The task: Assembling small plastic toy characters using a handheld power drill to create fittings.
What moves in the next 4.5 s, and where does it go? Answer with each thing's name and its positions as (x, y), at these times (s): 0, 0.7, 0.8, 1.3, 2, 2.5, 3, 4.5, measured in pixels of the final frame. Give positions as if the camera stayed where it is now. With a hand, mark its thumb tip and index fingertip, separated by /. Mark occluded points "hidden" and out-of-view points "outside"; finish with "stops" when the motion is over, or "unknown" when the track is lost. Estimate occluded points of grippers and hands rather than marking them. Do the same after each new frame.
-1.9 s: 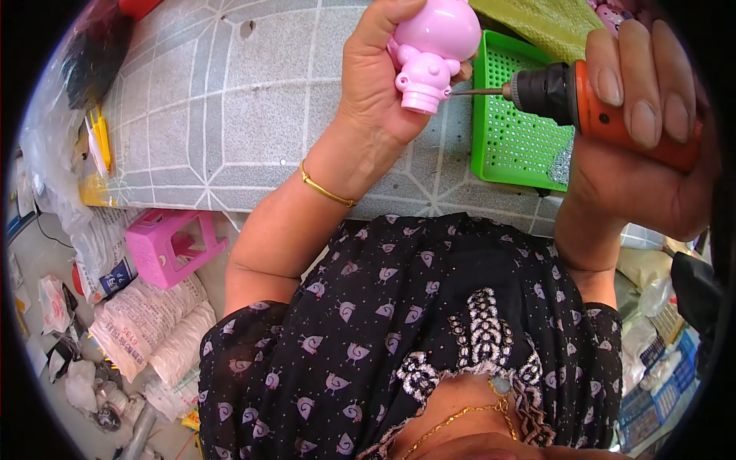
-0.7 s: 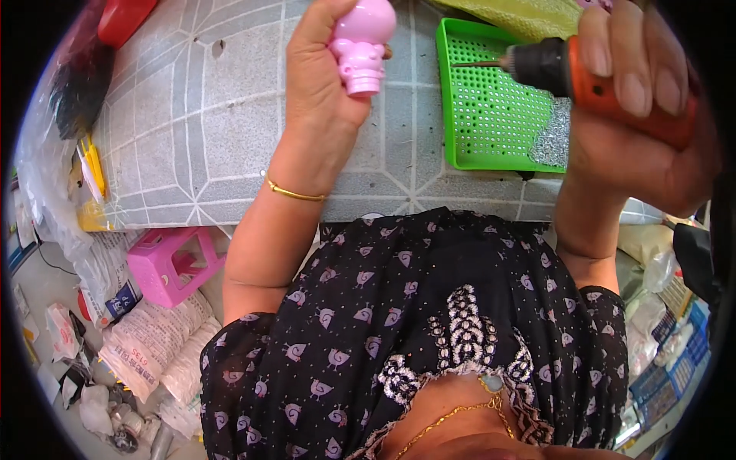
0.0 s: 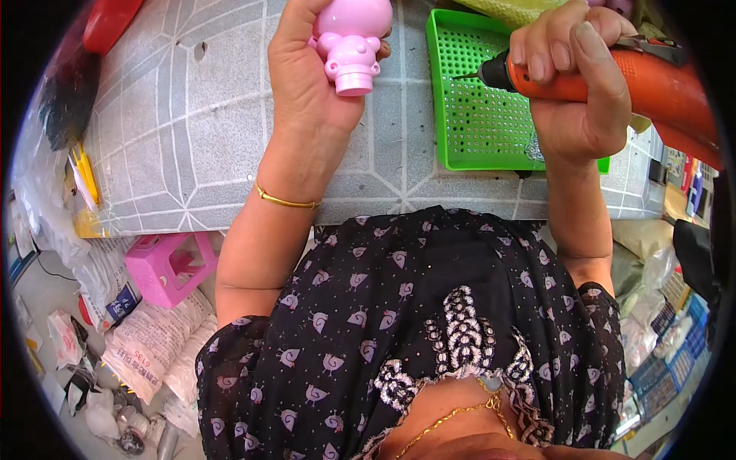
pink plastic toy figure: (352, 39) (352, 40) (353, 40) (367, 41) (388, 42) (390, 42) (386, 42) (357, 36)
orange electric screwdriver: (615, 83) (612, 84) (612, 85) (626, 90) (576, 58) (552, 49) (544, 47) (552, 59)
right hand: (642, 76)/(619, 47) (655, 89)/(637, 64) (657, 90)/(639, 66) (685, 102)/(669, 83) unknown

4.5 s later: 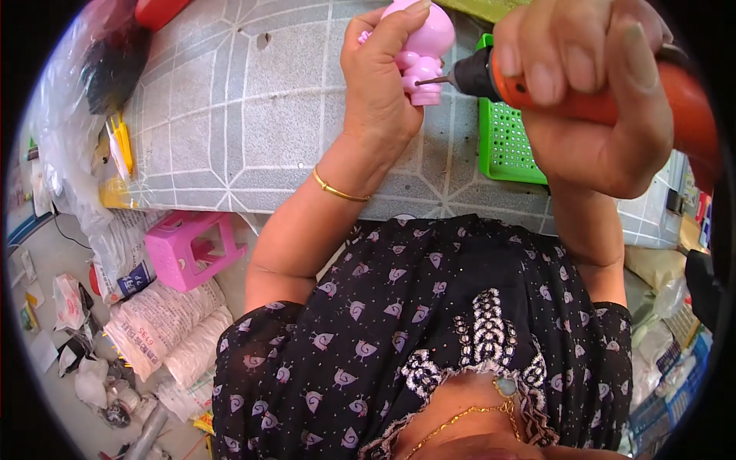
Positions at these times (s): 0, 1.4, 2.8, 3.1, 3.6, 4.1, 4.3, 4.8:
pink plastic toy figure: (421, 48) (470, 61) (407, 43) (400, 50) (187, 254) (230, 254) stops
left hand: (408, 9)/(410, 6) (411, 36)/outside (309, 54)/(353, 0) (314, 69)/(344, 9) (160, 267)/(162, 256) (242, 261)/(224, 238) (242, 262)/(222, 238) (241, 256)/(210, 235)
right hand: outside/(636, 25) (597, 113)/(657, 69) (447, 75)/(421, 40) (445, 77)/(416, 58) (412, 129)/(388, 82) (413, 127)/(388, 86) (418, 122)/(393, 80) (422, 118)/(398, 74)

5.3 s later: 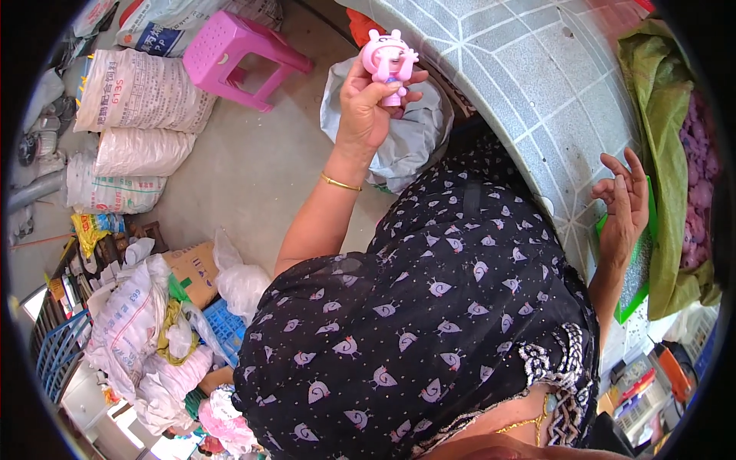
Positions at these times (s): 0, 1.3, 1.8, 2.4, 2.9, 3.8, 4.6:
pink plastic toy figure: (389, 67) (557, 103) (564, 110) (568, 105) (357, 75) hidden hidden
left hand: (397, 85)/(388, 44) (531, 75)/(543, 61) (531, 68)/(561, 84) (530, 68)/(565, 77) (339, 65)/(361, 48) (403, 36)/(396, 17) unknown
right hand: (622, 177)/(625, 150) (574, 133)/(544, 132) (571, 140)/(544, 136) (572, 143)/(554, 128) (584, 161)/(576, 136) (676, 109)/(672, 113) unknown

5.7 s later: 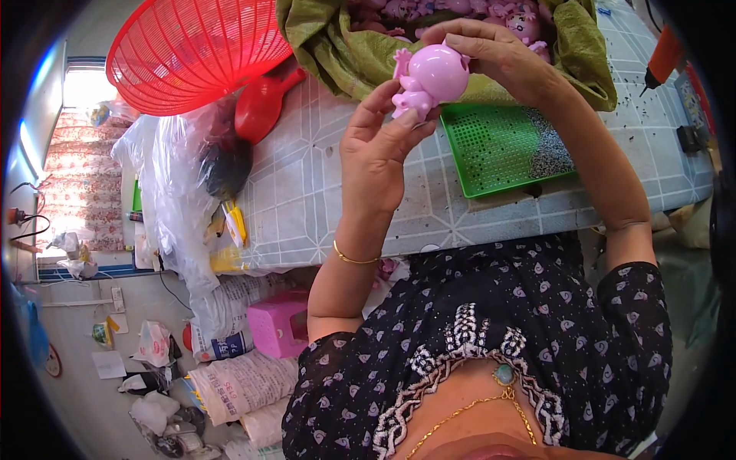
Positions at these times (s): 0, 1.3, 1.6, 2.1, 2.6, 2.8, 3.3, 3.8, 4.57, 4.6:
orange electric screwdriver: (664, 55) (664, 55) (664, 55) hidden hidden hidden hidden hidden (644, 21) (645, 23)
pink plastic toy figure: (431, 80) (436, 66) (447, 64) (437, 72) (437, 59) (436, 75) (391, 83) (392, 89) (398, 101) (399, 102)
left hand: (411, 112)/(402, 83) (428, 109)/(423, 96) (436, 108)/(427, 94) (421, 104)/(448, 96) (416, 105)/(396, 85) (442, 104)/(387, 72) (348, 86)/(377, 60) (348, 87)/(377, 63) (357, 88)/(403, 82) (362, 88)/(409, 85)
right hand: (450, 34)/(425, 38) (475, 12)/(401, 27) (480, 12)/(405, 25) (460, 75)/(424, 48) (462, 57)/(447, 32) (451, 85)/(436, 37) (421, 121)/(404, 44) (419, 125)/(406, 59) (626, 33)/(629, 22) (625, 33)/(625, 24)

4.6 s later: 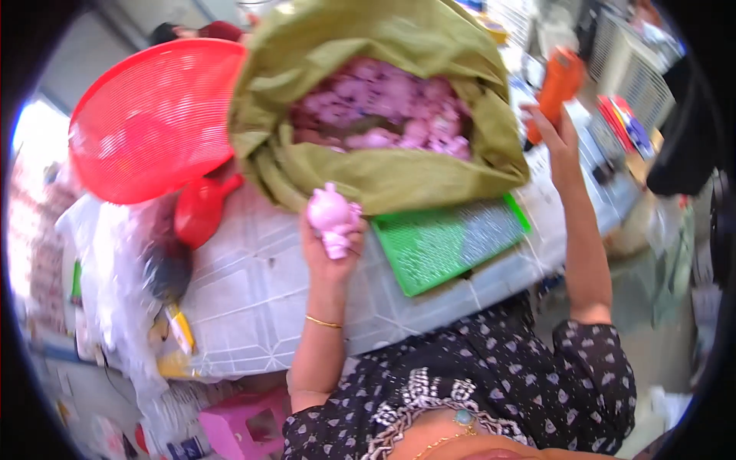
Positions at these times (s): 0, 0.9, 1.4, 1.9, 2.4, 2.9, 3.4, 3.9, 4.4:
orange electric screwdriver: (554, 92) (516, 109) (517, 116) (517, 116) (517, 110) (518, 116) stops
pink plastic toy figure: (332, 220) (331, 237) (330, 236) (338, 235) (340, 232) (341, 230) stops
left hand: (298, 208)/(340, 202) (298, 222)/(338, 217) (300, 221)/(341, 215) (305, 227)/(343, 211) (315, 229)/(342, 210) (318, 226)/(343, 210) stops
right hand: (535, 112)/(535, 100) (483, 131)/(486, 113) (482, 140)/(489, 125) (480, 140)/(490, 122) (485, 131)/(493, 117) (483, 141)/(489, 126) stops

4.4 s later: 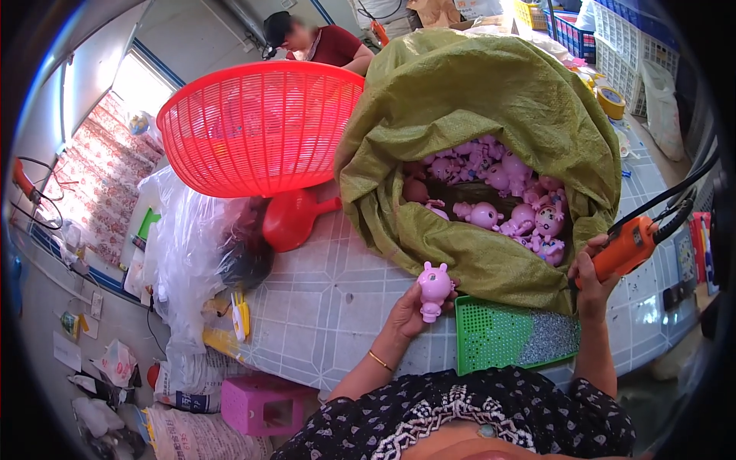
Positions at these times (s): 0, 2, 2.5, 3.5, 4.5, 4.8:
orange electric screwdriver: (619, 252) (552, 291) (536, 283) (604, 275) (538, 284) (540, 284)
pink plastic toy figure: (434, 290) (432, 289) (431, 305) (517, 244) (441, 277) (445, 285)
left hand: (417, 284)/(442, 270) (409, 284)/(431, 260) (410, 281)/(453, 282) (526, 210)/(549, 213) (441, 230)/(465, 214) (420, 262)/(449, 255)
right hand: (583, 254)/(596, 237) (517, 279)/(526, 263) (504, 285)/(509, 274) (587, 292)/(583, 273) (537, 284)/(532, 269) (508, 277)/(518, 270)

